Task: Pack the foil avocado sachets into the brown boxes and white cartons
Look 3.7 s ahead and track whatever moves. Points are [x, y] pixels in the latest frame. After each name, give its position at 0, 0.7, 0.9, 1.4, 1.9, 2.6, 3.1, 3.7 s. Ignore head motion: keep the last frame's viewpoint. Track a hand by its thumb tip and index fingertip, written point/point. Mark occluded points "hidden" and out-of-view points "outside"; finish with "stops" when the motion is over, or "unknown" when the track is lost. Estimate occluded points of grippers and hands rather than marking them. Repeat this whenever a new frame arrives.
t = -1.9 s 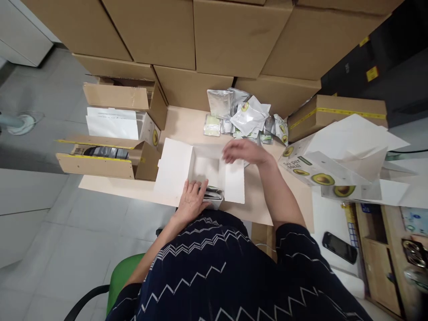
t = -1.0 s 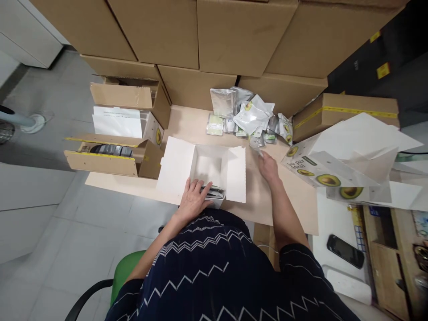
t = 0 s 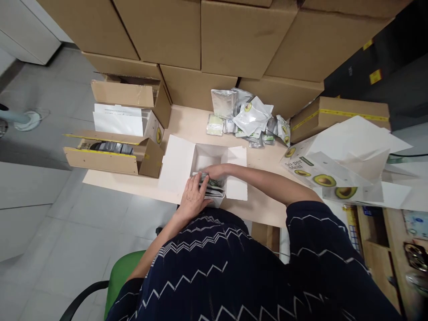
avocado foil sachet: [250, 118] [245, 116] [244, 115] [242, 134] [259, 151] [210, 174] [214, 173] hidden
right hand: [209, 178]/[205, 180] [246, 117]/[252, 110] [238, 127]/[250, 110] [242, 146]/[242, 131] [271, 153]/[266, 147] [210, 174]/[207, 176] [214, 179]/[208, 178] [255, 125]/[268, 120]

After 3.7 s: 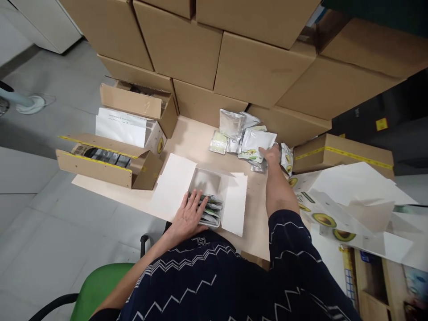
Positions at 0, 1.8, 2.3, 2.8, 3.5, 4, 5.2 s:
silver foil sachet: [231, 123] [231, 123] [231, 123] [224, 128] [269, 155] [209, 183] [215, 197]
left hand: [207, 226]/[207, 197] [209, 226]/[207, 193] [210, 228]/[208, 195] [210, 229]/[208, 196] [210, 228]/[208, 195] [209, 228]/[208, 197] [211, 203]/[210, 191]

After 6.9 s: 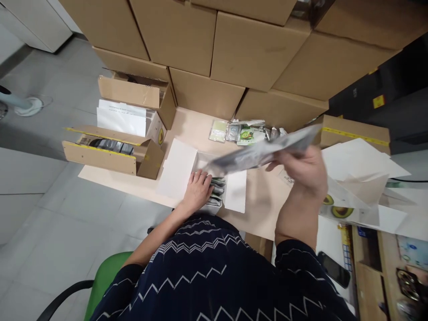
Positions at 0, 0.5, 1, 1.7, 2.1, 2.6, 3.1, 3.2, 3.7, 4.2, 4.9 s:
silver foil sachet: [261, 152] [209, 164] [214, 176] hidden hidden hidden hidden hidden hidden hidden hidden
avocado foil sachet: [250, 123] [250, 123] [250, 123] [247, 121] [240, 130] [263, 129] [210, 164] [207, 165] [207, 169] [207, 164] hidden
left hand: [212, 187]/[211, 177] [211, 187]/[212, 177] [212, 185]/[210, 171] [213, 185]/[209, 171] [212, 184]/[210, 171] [212, 184]/[210, 171] [213, 185]/[210, 172] [213, 185]/[209, 172] [211, 185]/[209, 176] [212, 185]/[210, 173] [213, 183]/[208, 169]
right hand: [272, 152]/[270, 154] [220, 162]/[210, 161] [210, 173]/[208, 176] [253, 125]/[255, 117] [247, 141]/[245, 140] [285, 123]/[275, 122] [225, 161]/[219, 163] [220, 163]/[214, 164] [211, 178]/[206, 177] [207, 162]/[206, 162] [237, 149]/[232, 151]

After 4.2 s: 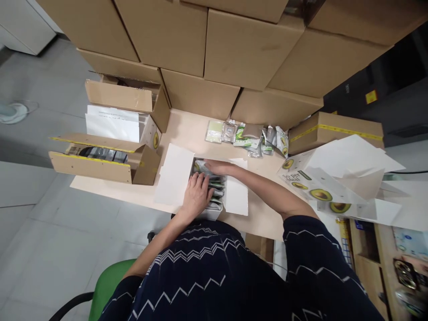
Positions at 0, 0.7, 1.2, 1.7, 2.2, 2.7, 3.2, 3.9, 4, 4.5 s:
dull silver foil sachet: [253, 130] [253, 130] [254, 130] [267, 160] [210, 167] [215, 175] [216, 177] hidden hidden hidden
avocado foil sachet: [282, 141] [282, 141] [282, 141] [282, 141] [282, 141] [282, 141] [282, 141] [283, 136] [284, 136] [323, 129]
right hand: [205, 165]/[205, 166] [235, 152]/[231, 153] [257, 136]/[253, 130] [273, 163]/[260, 158] [217, 168]/[210, 166] [211, 173]/[212, 177] [212, 174]/[211, 178] [276, 142]/[282, 141] [279, 145]/[282, 143] [322, 153]/[333, 145]

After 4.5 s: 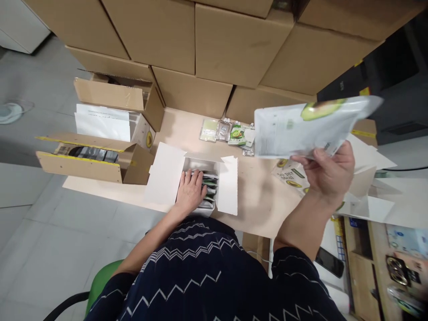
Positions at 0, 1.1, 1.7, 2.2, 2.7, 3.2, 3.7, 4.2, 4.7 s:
avocado foil sachet: [309, 128] [198, 168] [197, 165] hidden hidden hidden hidden hidden hidden
pale green foil sachet: [209, 130] [209, 130] [209, 130] [209, 130] [207, 130] [207, 143] [232, 153] [211, 172] [198, 164]
right hand: [308, 151]/[319, 144] [209, 171]/[207, 171] [204, 169]/[201, 169] [222, 152]/[217, 154] [210, 144]/[209, 127] [210, 152]/[206, 145] [239, 157]/[240, 157] [230, 176]/[225, 171] [203, 165]/[201, 164]

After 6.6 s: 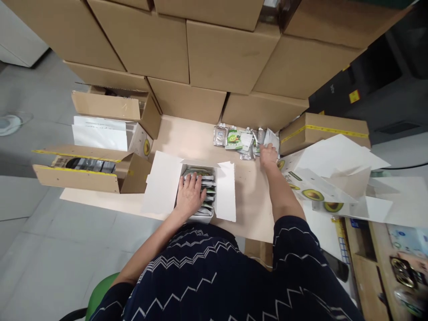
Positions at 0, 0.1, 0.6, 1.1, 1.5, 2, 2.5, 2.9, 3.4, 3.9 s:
open white carton: [197, 191] [197, 191] [197, 191] [197, 191] [197, 191] [197, 191] [197, 191] [197, 191] [197, 191] [198, 178]
white foil sachet: [272, 141] [272, 142] [257, 172] [255, 180] [251, 181] [214, 182] [195, 168] hidden hidden hidden
left hand: [204, 189]/[201, 176] [204, 190]/[201, 176] [204, 189]/[201, 176] [204, 190]/[201, 176] [204, 190]/[201, 176] [205, 190]/[201, 178] [205, 191]/[201, 177] [205, 191]/[201, 177] [186, 217]/[188, 207] [174, 195]/[174, 185]
right hand: [264, 150]/[262, 148] [265, 149]/[262, 147] [247, 182]/[246, 180] [240, 183]/[251, 175] [255, 188]/[251, 180] [240, 185]/[225, 183] [205, 169]/[202, 167] unknown

